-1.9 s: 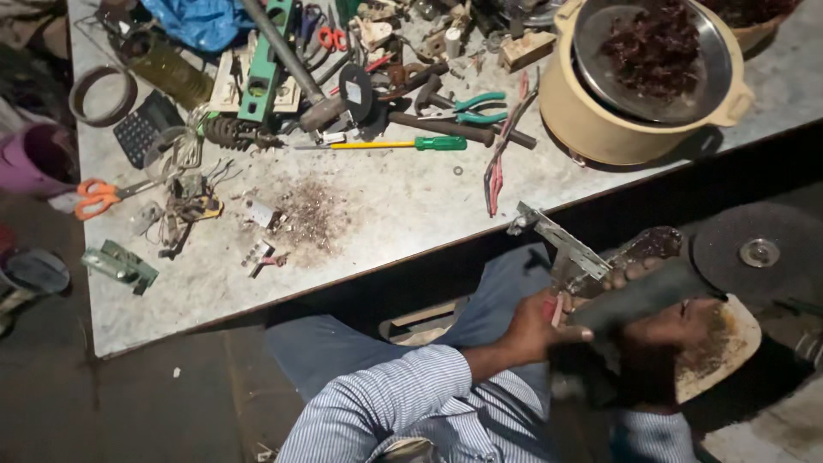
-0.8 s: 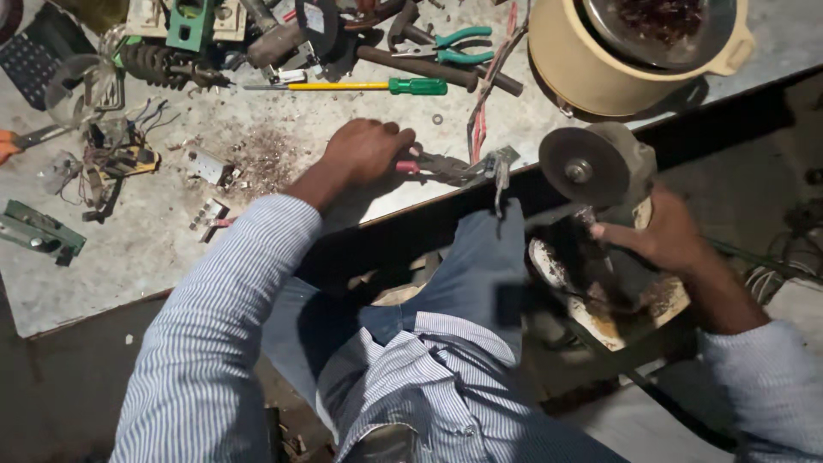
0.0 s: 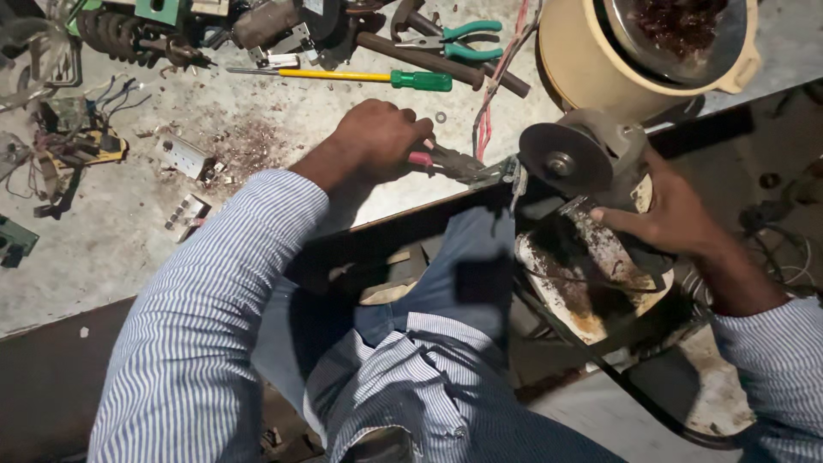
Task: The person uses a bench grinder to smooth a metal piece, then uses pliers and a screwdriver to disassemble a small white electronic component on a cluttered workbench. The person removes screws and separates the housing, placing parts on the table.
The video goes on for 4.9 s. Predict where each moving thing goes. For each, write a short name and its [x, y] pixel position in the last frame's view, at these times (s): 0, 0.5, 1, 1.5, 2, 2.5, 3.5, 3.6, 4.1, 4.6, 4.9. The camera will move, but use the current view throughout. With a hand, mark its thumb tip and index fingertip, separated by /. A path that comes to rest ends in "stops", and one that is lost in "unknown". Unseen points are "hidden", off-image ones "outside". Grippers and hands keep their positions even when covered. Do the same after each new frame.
angle grinder: [599, 162] [584, 156] [578, 156] [570, 155] [567, 156] [574, 156] [748, 254] [759, 253] outside outside outside
red-handled pliers: [437, 159] [439, 162] [441, 164] [441, 165] [440, 166] [443, 163] [423, 156] [420, 156] [409, 155] [405, 150] [404, 151]
narrow circuit board strip: [512, 176] [515, 177] [517, 179] [519, 179] [520, 179] [521, 174] [492, 151] [485, 151] [467, 146] [458, 142] [457, 145]
left hand: [422, 163]/[421, 136] [421, 166]/[421, 142] [420, 168]/[423, 143] [425, 168]/[425, 145] [426, 168]/[423, 147] [428, 165]/[427, 144] [407, 162]/[409, 142] [403, 161]/[409, 139] [396, 166]/[406, 139] [391, 159]/[404, 129] [394, 155]/[405, 129]
right hand: [598, 217]/[624, 133] [594, 214]/[618, 134] [594, 215]/[616, 137] [596, 214]/[617, 142] [600, 216]/[619, 141] [606, 213]/[624, 140] [766, 263]/[730, 243] [774, 264]/[732, 245] [789, 179]/[778, 173] [817, 64]/[807, 69] [803, 21]/[799, 39]

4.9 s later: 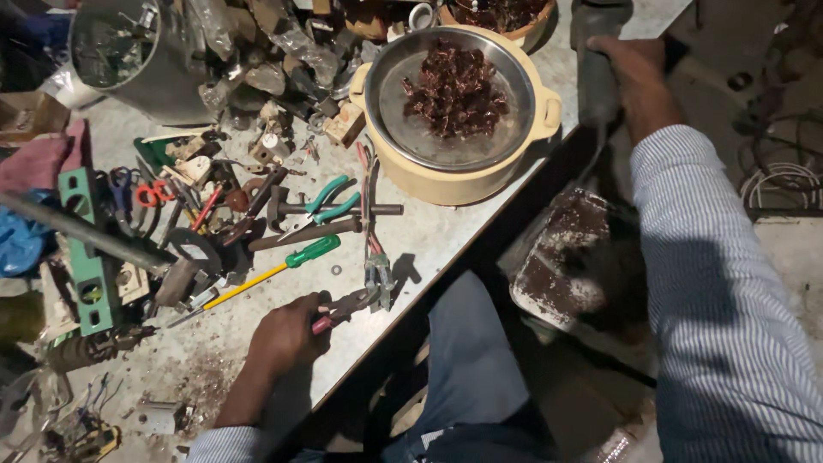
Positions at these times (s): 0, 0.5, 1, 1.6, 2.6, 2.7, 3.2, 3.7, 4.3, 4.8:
angle grinder: [598, 45] [557, 75] [536, 91] hidden hidden hidden hidden hidden hidden hidden
red-handled pliers: [336, 315] [338, 319] [305, 347] [282, 355] hidden hidden [272, 372] stops
narrow circuit board strip: [378, 283] [391, 289] [353, 293] [319, 287] [336, 276] stops
red and grey wire bundle: [369, 199] [369, 199] [369, 199] [374, 227] [265, 399] [254, 419] [282, 455] outside outside outside
left hand: [325, 329]/[324, 301] [326, 336]/[326, 308] [302, 370]/[294, 349] [278, 380]/[264, 375] [252, 436]/[228, 391] [241, 460]/[216, 411] outside outside outside outside
right hand: [592, 39]/[603, 47] [564, 42]/[575, 44] unknown

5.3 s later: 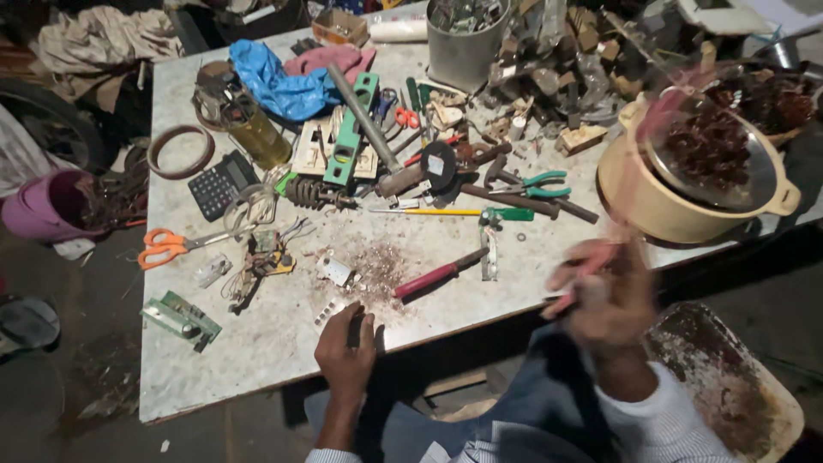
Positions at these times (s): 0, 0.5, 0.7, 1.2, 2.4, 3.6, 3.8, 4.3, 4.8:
left hand: [367, 317]/[357, 305] [373, 300]/[366, 292] [376, 299]/[368, 291] [367, 298]/[362, 292] [346, 305]/[339, 296] outside outside outside outside
right hand: [571, 273]/[591, 233] [499, 83]/[511, 54] [437, 21]/outside [294, 335]/[270, 331] [571, 401]/[568, 391] [478, 419]/[476, 405] [474, 393]/[473, 377] [476, 391]/[474, 375] [449, 429]/[449, 420]

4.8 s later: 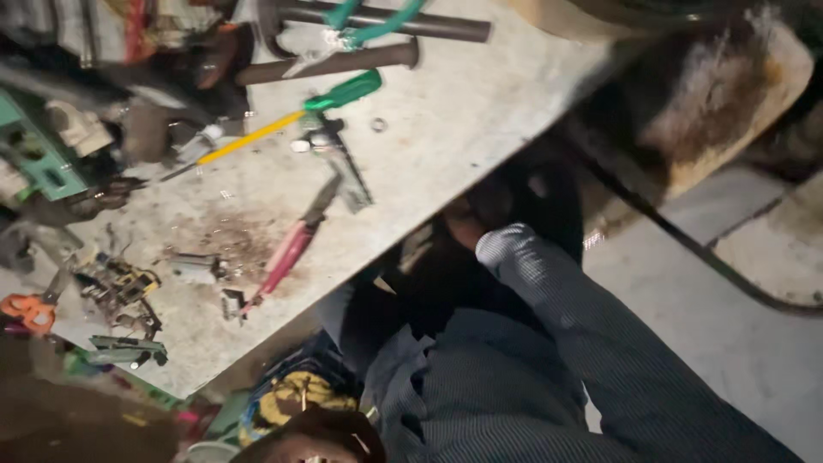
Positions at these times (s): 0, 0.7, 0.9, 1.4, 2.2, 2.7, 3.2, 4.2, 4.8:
narrow circuit board strip: [337, 162] [337, 162] [337, 162] [337, 162] [371, 68] [322, 97] [292, 331] [286, 357] [166, 364]
left hand: outside [347, 419]/[346, 354] [368, 346]/[334, 310] [410, 400]/[378, 383] [418, 390]/[388, 376] [405, 389]/[374, 372] [311, 382]/[298, 332] [306, 352]/[312, 329] [210, 351]/[213, 343]
right hand: [447, 229]/[446, 219] [465, 203]/[468, 199] [449, 187]/[453, 184] [372, 87]/[380, 7] [404, 56]/outside [393, 79]/[391, 17] [371, 309]/[363, 273] [335, 337]/[348, 349] [317, 323]/[298, 300]

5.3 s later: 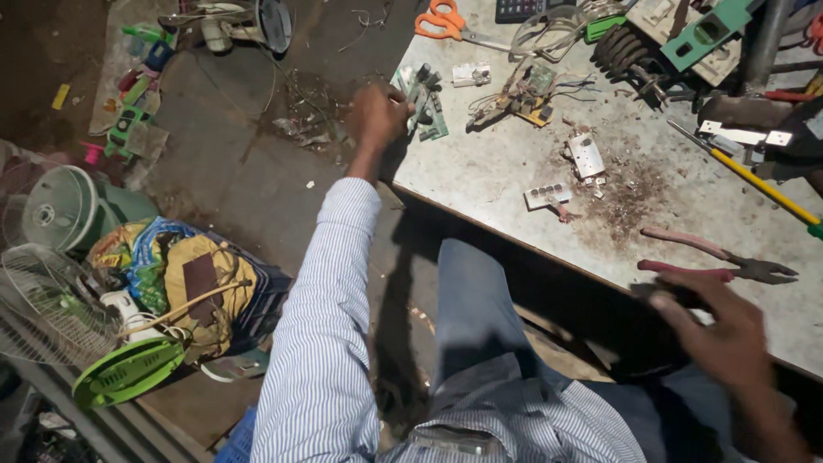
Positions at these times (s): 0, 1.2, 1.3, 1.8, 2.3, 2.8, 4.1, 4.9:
yellow and green screwdriver: [765, 188] [765, 188] [765, 188] [765, 188] [765, 188] [765, 188] [739, 247] [730, 256]
small whitish plastic part: [471, 75] [504, 53] [504, 50] [509, 62] stops
yellow circuit board with tangled wires: [525, 93] [525, 93] [525, 93] [526, 88] [558, 90] [549, 104] stops
left hand: [413, 108]/[402, 101] [483, 69]/[482, 60] [493, 57]/[490, 45] [535, 92]/[493, 79] [562, 149]/[568, 120] [578, 161]/[574, 135] [561, 131]/[581, 137] [573, 163]/[599, 145]
right hand: [654, 303]/[664, 276] [755, 294]/[789, 288] [758, 294]/[791, 288] [757, 278]/[782, 274] [781, 271]/[809, 267] [822, 255]/outside [758, 324]/[767, 318] [761, 333]/[777, 327]

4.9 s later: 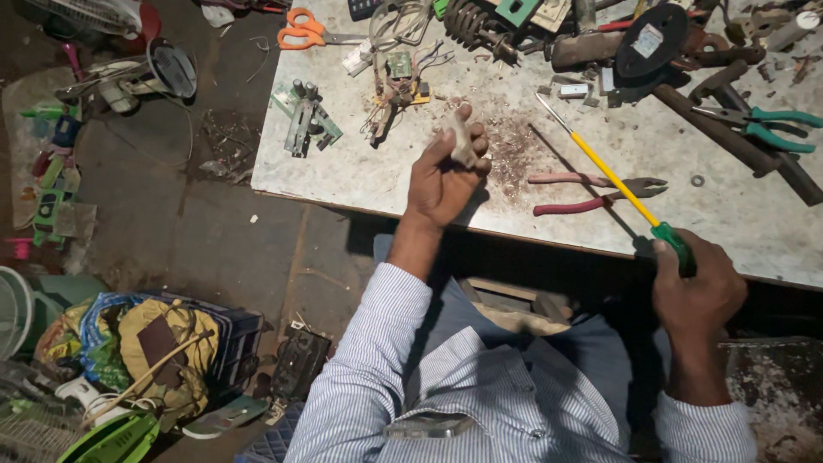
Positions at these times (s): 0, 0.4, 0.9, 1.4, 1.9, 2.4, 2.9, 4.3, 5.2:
yellow and green screwdriver: [617, 183] [610, 189] [634, 177] [618, 181] [628, 190] [611, 219] [614, 229] [609, 239] [608, 245]
white rectangular switch block: [460, 139] [454, 151] [452, 153] [447, 158] [462, 153] [473, 133] [485, 124] [496, 136] [508, 136]
left hand: [446, 135]/[467, 112] [435, 148]/[478, 109] [435, 148]/[470, 121] [428, 150]/[471, 123] [440, 146]/[481, 120] [446, 130]/[471, 110] [497, 142]/[488, 104] [492, 158]/[500, 93] [513, 157]/[521, 101]
right hand: [664, 246]/[675, 237] [655, 253]/[665, 243] [640, 255]/[637, 246] [624, 264]/[626, 255] [633, 275]/[634, 264] [640, 291]/[643, 277] [635, 294]/[637, 272] [638, 307]/[644, 277] [635, 310]/[648, 283]

